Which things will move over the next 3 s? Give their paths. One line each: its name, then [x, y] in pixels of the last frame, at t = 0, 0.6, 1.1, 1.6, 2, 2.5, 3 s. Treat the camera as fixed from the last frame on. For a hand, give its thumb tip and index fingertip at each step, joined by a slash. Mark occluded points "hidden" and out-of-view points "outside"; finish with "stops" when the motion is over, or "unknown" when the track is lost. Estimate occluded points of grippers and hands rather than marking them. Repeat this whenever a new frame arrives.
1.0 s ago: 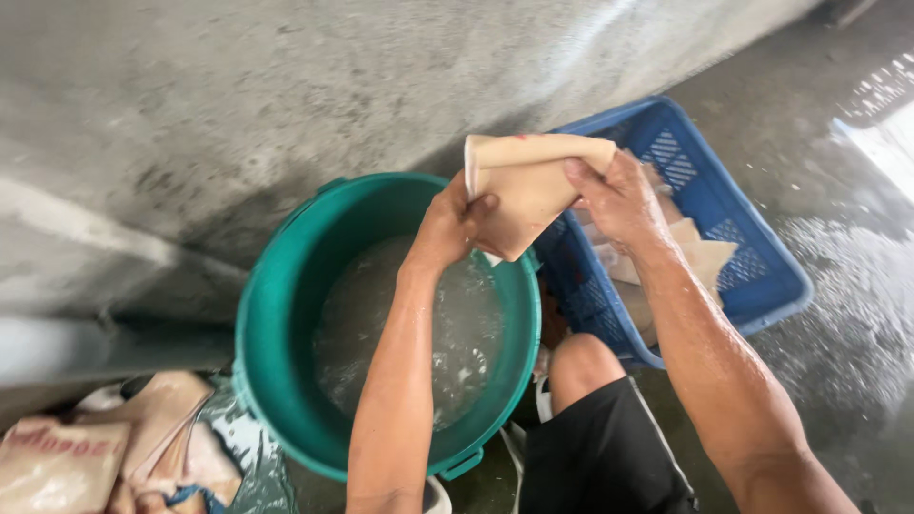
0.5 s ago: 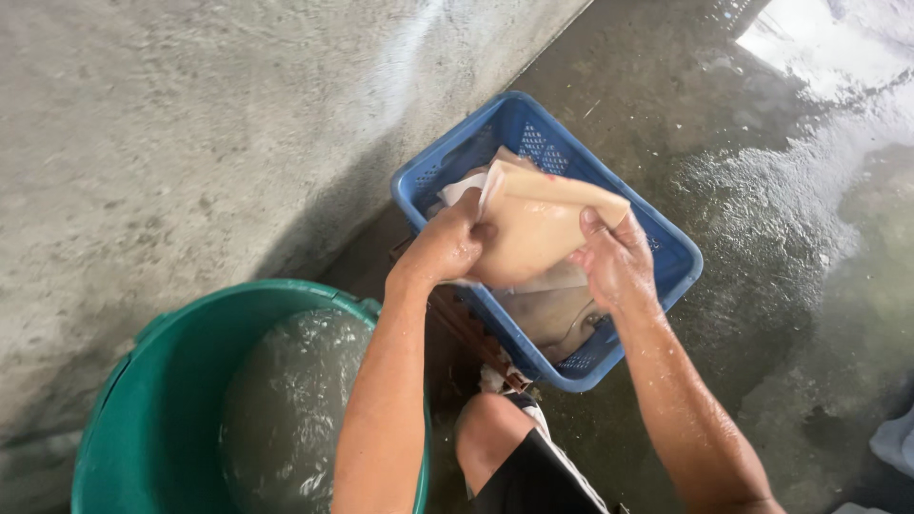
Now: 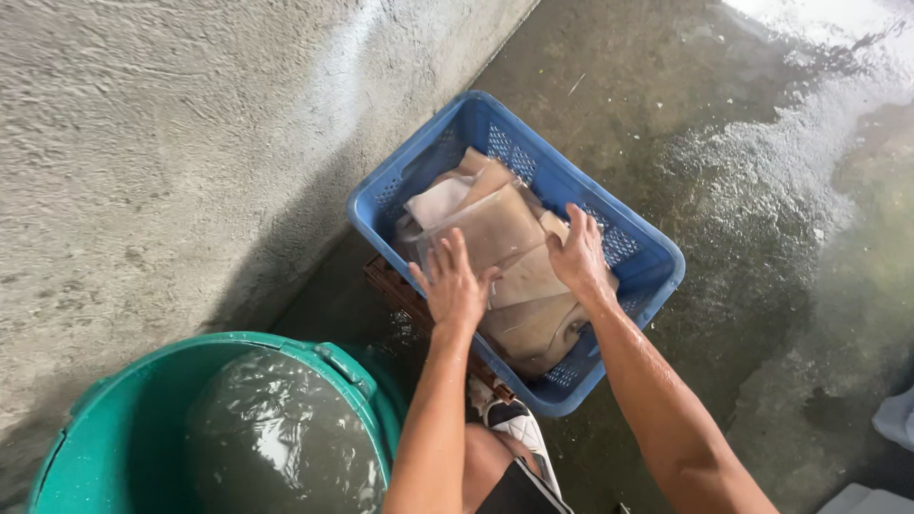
pale sheet of pork skin: [488, 236] [488, 236] [472, 247] [475, 256] [479, 246] [490, 248] [553, 226]
blue plastic basket: [516, 253] [516, 253] [506, 245] [506, 252] [511, 244] [530, 256] [597, 240]
left hand: [492, 268]/[449, 227] [468, 267]/[433, 241] [423, 300]/[399, 304] [413, 297]/[395, 306] [444, 309]/[421, 317] [457, 323]/[446, 327] [472, 264]/[458, 262]
right hand: [548, 237]/[572, 204] [562, 191]/[577, 162] [562, 199]/[574, 183] [558, 206]/[567, 203] [560, 192]/[571, 181] [584, 204]/[592, 201] [674, 228]/[677, 230]

